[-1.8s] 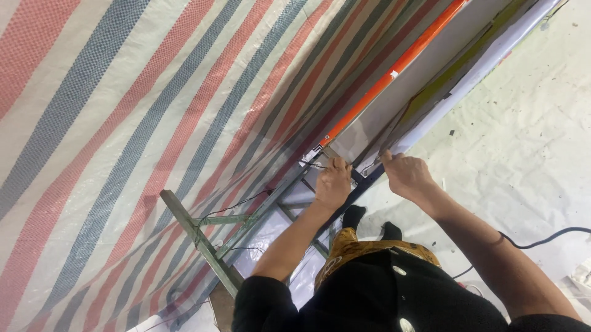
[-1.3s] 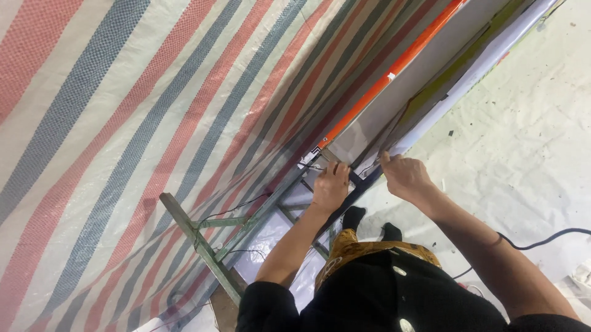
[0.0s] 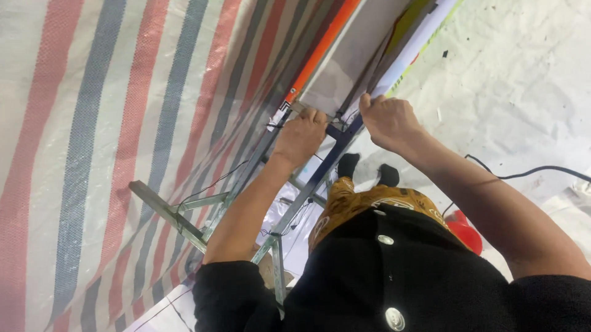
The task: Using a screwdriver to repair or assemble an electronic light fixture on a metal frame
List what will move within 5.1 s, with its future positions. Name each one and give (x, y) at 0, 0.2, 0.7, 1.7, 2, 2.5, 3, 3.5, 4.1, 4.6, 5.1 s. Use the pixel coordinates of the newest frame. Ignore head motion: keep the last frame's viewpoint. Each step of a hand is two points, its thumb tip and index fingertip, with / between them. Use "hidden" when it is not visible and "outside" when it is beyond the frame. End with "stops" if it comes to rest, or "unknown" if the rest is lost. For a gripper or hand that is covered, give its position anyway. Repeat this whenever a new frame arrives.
blue and orange screwdriver: hidden hidden hidden hidden (340, 123) (325, 128) (323, 130) (323, 129) (325, 129) (323, 132) (322, 133)
left hand: (326, 124)/(316, 124) (326, 124)/(316, 126) (324, 121)/(315, 126) (317, 127)/(326, 126) (323, 126)/(325, 129) (328, 127)/(329, 128) stops
right hand: (377, 121)/(371, 102) (379, 121)/(370, 101) (376, 120)/(369, 101) (387, 125)/(368, 100) (336, 121)/(340, 120) (325, 125)/(325, 123) (323, 124)/(323, 128) (323, 126)/(325, 128) (326, 125)/(326, 127) (322, 128)/(323, 130) (322, 129)/(324, 132)

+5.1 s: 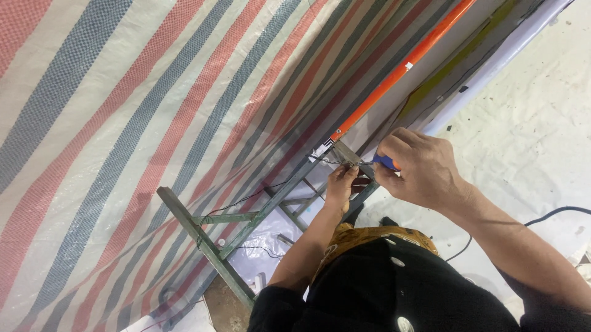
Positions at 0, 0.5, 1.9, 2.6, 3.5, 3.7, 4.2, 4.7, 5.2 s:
blue and orange screwdriver: (380, 160) (380, 161) (380, 173) (394, 166) (396, 167) (396, 167) (390, 171) (387, 169) (380, 161)
right hand: (379, 158)/(384, 159) (381, 159)/(386, 161) (378, 172)/(375, 170) (406, 177)/(403, 163) (408, 176)/(403, 163) (407, 176)/(403, 164) (399, 180)/(394, 172) (393, 177)/(389, 166) (386, 160)/(388, 151)

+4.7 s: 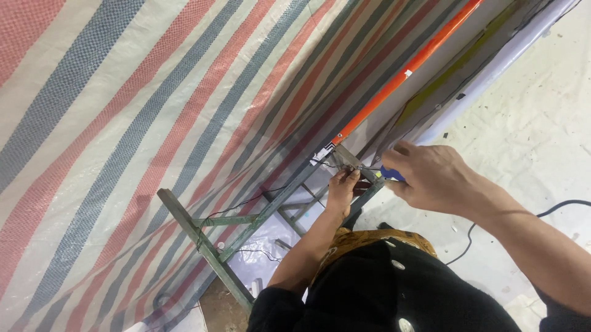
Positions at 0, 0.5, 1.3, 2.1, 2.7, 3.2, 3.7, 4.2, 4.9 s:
blue and orange screwdriver: (387, 172) (380, 164) (372, 167) stops
right hand: (393, 180)/(389, 168) (386, 163)/(388, 155) (393, 163)/(372, 158) (378, 166)/(369, 158) (389, 161)/(393, 157) (383, 165)/(375, 157) (398, 160)/(400, 153) (399, 166)/(395, 165) (396, 163)/(400, 161)

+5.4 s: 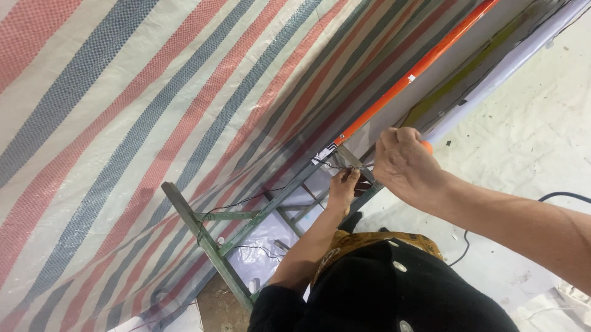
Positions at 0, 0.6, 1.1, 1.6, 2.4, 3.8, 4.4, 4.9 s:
blue and orange screwdriver: (386, 161) hidden hidden (381, 159) hidden hidden (402, 143) (394, 151)
left hand: (357, 169)/(357, 173) (356, 170)/(357, 172) (356, 168)/(357, 171) (357, 169)/(358, 172) (354, 170)/(356, 174) (351, 169)/(348, 167) (354, 167)/(350, 169) (354, 165)/(350, 163)
right hand: (411, 154)/(410, 162) (387, 169)/(394, 179) (373, 168)/(385, 177) (411, 156)/(397, 157) (373, 174)/(385, 181) (373, 161)/(376, 167) (399, 159)/(410, 146) (389, 159)/(391, 145)

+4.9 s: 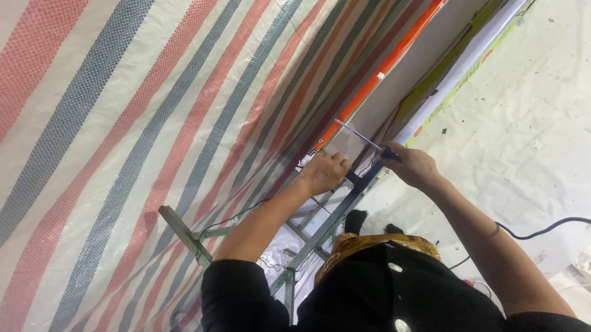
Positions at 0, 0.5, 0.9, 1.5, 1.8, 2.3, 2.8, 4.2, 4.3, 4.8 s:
blue and orange screwdriver: (382, 151) (383, 152) (382, 151) (382, 152) (383, 152) (384, 154) (385, 155) (387, 171) stops
left hand: (345, 169)/(341, 168) (338, 169)/(337, 173) (343, 168)/(336, 173) (344, 168)/(337, 173) (342, 167)/(336, 174) (343, 174)/(341, 174) (338, 169)/(338, 170) (370, 179)/(369, 183) (369, 179)/(372, 184) (379, 181)/(374, 185)
right hand: (378, 160)/(379, 145) (381, 162)/(379, 146) (380, 161)/(381, 147) (383, 162)/(383, 148) (383, 162)/(383, 148) (383, 163)/(383, 148) (384, 163)/(383, 149) (379, 194)/(382, 184) (377, 192)/(380, 183) (386, 187)/(385, 177)

